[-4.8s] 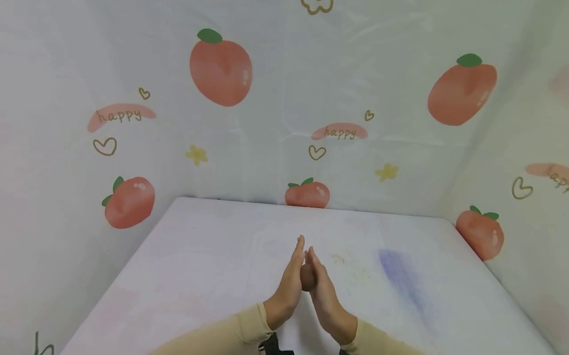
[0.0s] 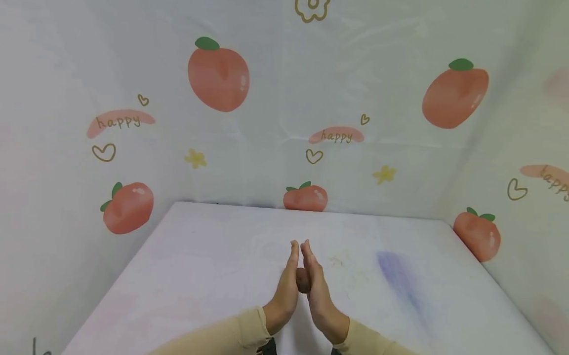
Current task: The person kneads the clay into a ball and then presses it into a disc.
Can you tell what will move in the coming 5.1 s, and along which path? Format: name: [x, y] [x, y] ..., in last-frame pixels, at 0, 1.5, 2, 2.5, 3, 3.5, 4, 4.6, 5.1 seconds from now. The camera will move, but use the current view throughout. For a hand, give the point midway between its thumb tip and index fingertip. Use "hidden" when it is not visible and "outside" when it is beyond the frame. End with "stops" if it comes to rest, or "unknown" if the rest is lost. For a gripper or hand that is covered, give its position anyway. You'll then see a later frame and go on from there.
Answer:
right hand: [311, 243] [314, 242] [313, 243] [303, 250] [300, 258] [312, 242] [313, 237] [314, 236] [310, 240]

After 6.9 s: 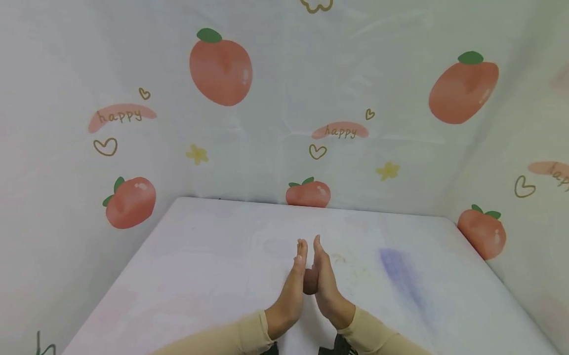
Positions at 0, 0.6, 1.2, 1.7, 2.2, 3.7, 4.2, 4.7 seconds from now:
left hand: [298, 246] [299, 244] [298, 246] [303, 251] [302, 249] [281, 229] [287, 237] [297, 247]
right hand: [312, 241] [315, 239] [322, 235] [326, 234] [327, 235] [307, 251] [308, 249] [322, 236]

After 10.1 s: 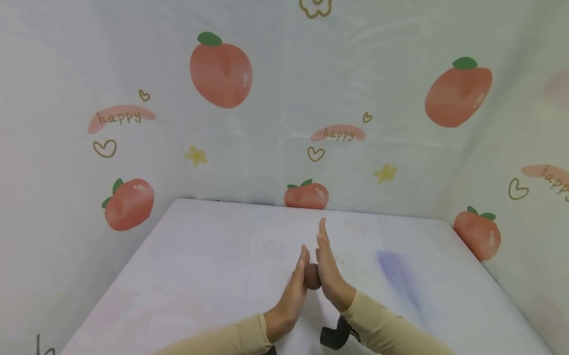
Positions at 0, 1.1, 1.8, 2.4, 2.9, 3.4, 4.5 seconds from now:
left hand: [298, 249] [296, 248] [294, 237] [295, 244] [297, 247] [301, 246] [295, 244]

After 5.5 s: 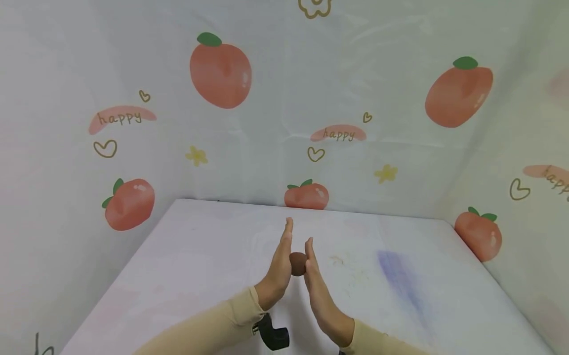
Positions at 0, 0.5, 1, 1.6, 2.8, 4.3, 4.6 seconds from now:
brown clay ball: [298, 263] [308, 267] [300, 263] [279, 266] hidden hidden hidden
left hand: [290, 229] [305, 245] [297, 243] [286, 252] [283, 264] [293, 262] [294, 261]
right hand: [306, 246] [317, 240] [313, 242] [316, 275] [313, 286] [309, 286] [306, 288]

